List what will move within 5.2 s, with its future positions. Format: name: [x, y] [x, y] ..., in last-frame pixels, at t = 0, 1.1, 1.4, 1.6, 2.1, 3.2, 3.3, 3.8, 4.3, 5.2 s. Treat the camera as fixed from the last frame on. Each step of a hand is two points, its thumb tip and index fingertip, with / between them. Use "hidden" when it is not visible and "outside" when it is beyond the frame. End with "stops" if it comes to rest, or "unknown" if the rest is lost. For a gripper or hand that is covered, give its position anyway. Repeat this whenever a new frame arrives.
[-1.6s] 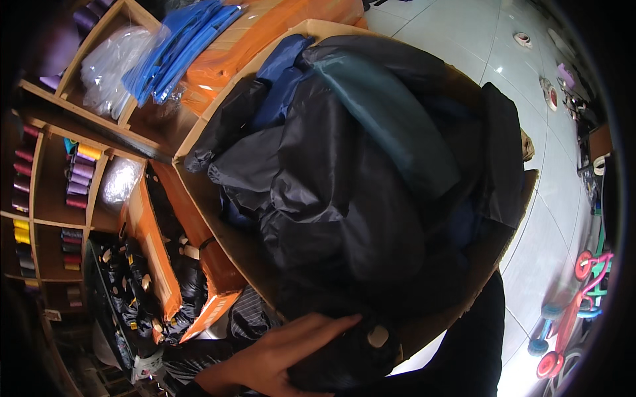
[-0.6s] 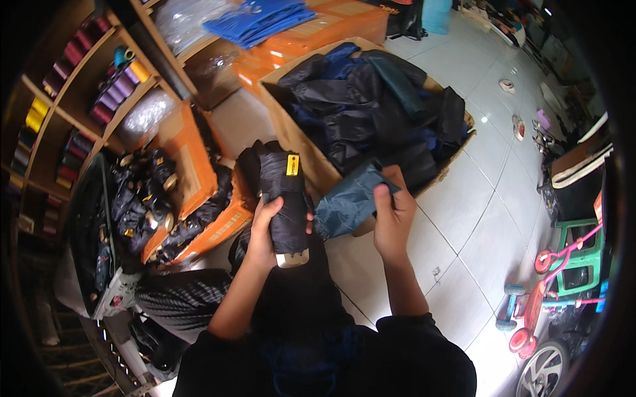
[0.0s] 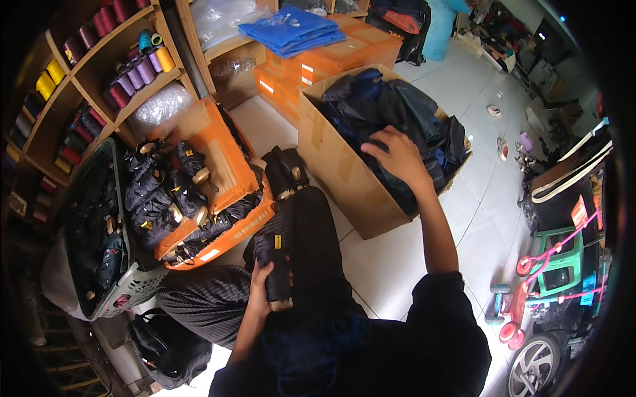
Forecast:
black folded umbrella: [274, 268] [254, 246] [270, 247] [285, 260] [289, 270] [329, 272] [327, 272] [316, 264] [309, 265] [303, 277]
black umbrella sleeve: hidden [285, 189] [290, 194] [301, 202] [318, 242] [305, 237] [304, 233] [290, 210] [293, 215] [296, 228]
left hand: [271, 263]/[275, 252] [247, 249]/[265, 236] [268, 250]/[280, 237] [287, 260]/[292, 247] [285, 260]/[287, 248] [304, 247]/[311, 240] [303, 247]/[309, 239] [302, 244]/[306, 235] [296, 246]/[294, 239] [305, 262]/[302, 256]
right hand: [376, 139]/[377, 130] [296, 164]/[292, 165] [294, 179]/[303, 174] [303, 192]/[312, 183] [320, 228]/[332, 207] [328, 258]/[329, 247] [326, 258]/[330, 243] [313, 255]/[321, 234] [311, 254]/[321, 238] [311, 251]/[313, 254]

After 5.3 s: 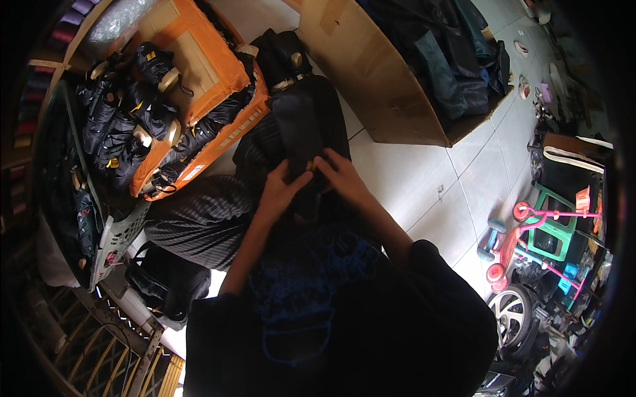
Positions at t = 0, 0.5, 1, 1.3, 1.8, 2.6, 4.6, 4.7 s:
black umbrella sleeve: [297, 127] [300, 127] [299, 125] [298, 126] [311, 133] [313, 137] [307, 183] [307, 180]
left hand: [311, 175]/[305, 161] [314, 180]/[304, 160] [313, 179]/[303, 162] [313, 180]/[302, 163] [308, 173]/[303, 164] [310, 187]/[303, 169] [309, 219]/[297, 200] [309, 221]/[297, 200]
right hand: [316, 159]/[317, 160] [321, 148]/[324, 156] [322, 165]/[324, 146] [325, 159]/[325, 154] [320, 171]/[321, 166] [319, 159]/[312, 167] [311, 219]/[313, 204] [311, 216]/[312, 200]

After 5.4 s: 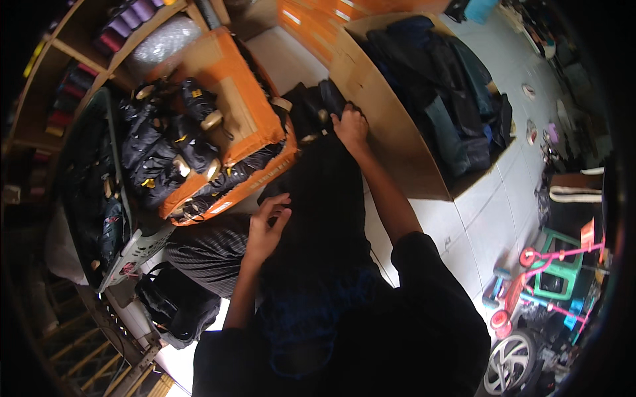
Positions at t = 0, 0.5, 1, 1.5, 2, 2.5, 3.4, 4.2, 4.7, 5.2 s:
open cardboard box of sleeves: [422, 104] [418, 102] [447, 97] [445, 102] [439, 106] stops
black folded umbrella: [146, 124] [146, 124] [148, 134] [142, 123] [163, 161] [289, 214] [299, 229] [310, 231] stops
black umbrella sleeve: hidden hidden hidden hidden hidden [440, 63] [336, 164] [326, 177] [321, 185] [316, 193]
left hand: [289, 212]/[287, 195] [145, 149]/[133, 128] [150, 148]/[138, 125] [147, 130]/[130, 119] [122, 155]/[162, 123] [264, 191]/[297, 189] [304, 232]/[314, 202] [329, 228]/[308, 202] [326, 225]/[297, 200] [330, 228]/[301, 204]
right hand: [333, 116]/[347, 113] [346, 127]/[351, 120] [419, 138]/[424, 130] [438, 122]/[448, 114] [406, 114]/[409, 101] [442, 69]/[441, 55] [348, 150]/[348, 144] [320, 184]/[335, 155] [321, 197]/[332, 163] [328, 197]/[327, 178]

